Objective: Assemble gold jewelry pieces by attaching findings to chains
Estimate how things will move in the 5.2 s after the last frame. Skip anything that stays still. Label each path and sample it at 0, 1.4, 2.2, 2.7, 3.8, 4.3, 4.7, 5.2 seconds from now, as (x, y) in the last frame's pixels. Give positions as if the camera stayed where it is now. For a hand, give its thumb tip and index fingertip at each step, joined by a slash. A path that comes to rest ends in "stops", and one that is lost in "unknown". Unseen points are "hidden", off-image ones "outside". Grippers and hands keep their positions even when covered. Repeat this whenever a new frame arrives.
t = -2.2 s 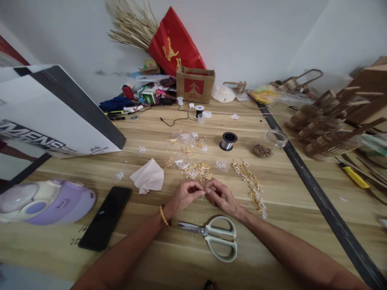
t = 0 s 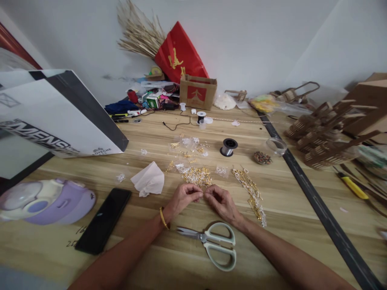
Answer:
right hand: (206, 195)/(205, 198) (205, 196)/(203, 194) (209, 195)/(207, 198) (208, 196)/(205, 197) (210, 195)/(208, 188) (208, 195)/(206, 197) stops

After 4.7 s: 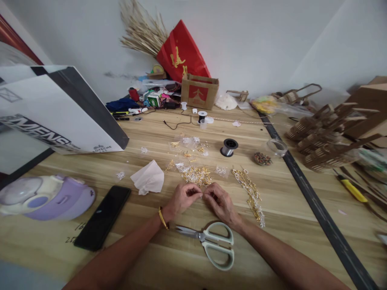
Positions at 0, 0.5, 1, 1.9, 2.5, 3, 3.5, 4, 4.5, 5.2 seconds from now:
right hand: (207, 195)/(205, 198) (206, 196)/(205, 199) (206, 196)/(205, 199) (206, 197)/(205, 200) (206, 197)/(205, 200) (205, 201)/(202, 203) (204, 202)/(201, 202) (205, 199)/(203, 201) (208, 193)/(203, 191) (206, 196)/(202, 195)

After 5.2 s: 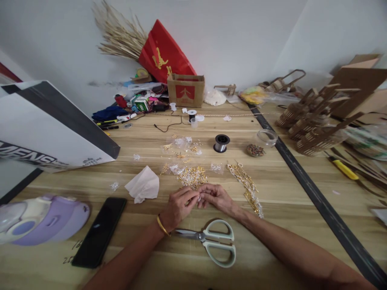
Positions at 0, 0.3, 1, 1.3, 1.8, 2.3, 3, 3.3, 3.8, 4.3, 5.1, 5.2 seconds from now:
left hand: (198, 197)/(201, 200) (198, 197)/(201, 198) (195, 188)/(195, 191) (194, 188)/(194, 192) (196, 189)/(195, 194) (201, 196)/(198, 194) (200, 198)/(198, 198) (201, 199)/(199, 198) (200, 197)/(199, 198) (200, 197)/(199, 197) (200, 198)/(199, 200) (200, 197)/(199, 200)
right hand: (200, 196)/(197, 196) (200, 196)/(198, 197) (201, 195)/(201, 198) (203, 199)/(203, 201) (201, 198)/(201, 200) (201, 196)/(201, 199) (202, 198)/(203, 201) (202, 198)/(203, 200) stops

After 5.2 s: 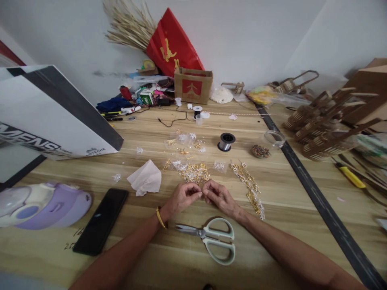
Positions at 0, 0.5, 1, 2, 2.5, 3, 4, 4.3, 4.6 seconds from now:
left hand: (203, 195)/(202, 197) (202, 191)/(201, 193) (204, 193)/(202, 195) (200, 187)/(197, 192) (197, 187)/(195, 190) (201, 193)/(199, 191) (203, 198)/(201, 192) (202, 197)/(203, 192) (203, 197)/(201, 197)
right hand: (205, 191)/(205, 195) (205, 189)/(205, 188) (204, 190)/(204, 192) (206, 190)/(207, 193) (204, 191)/(205, 194) (205, 196)/(201, 196) (204, 197)/(199, 197) stops

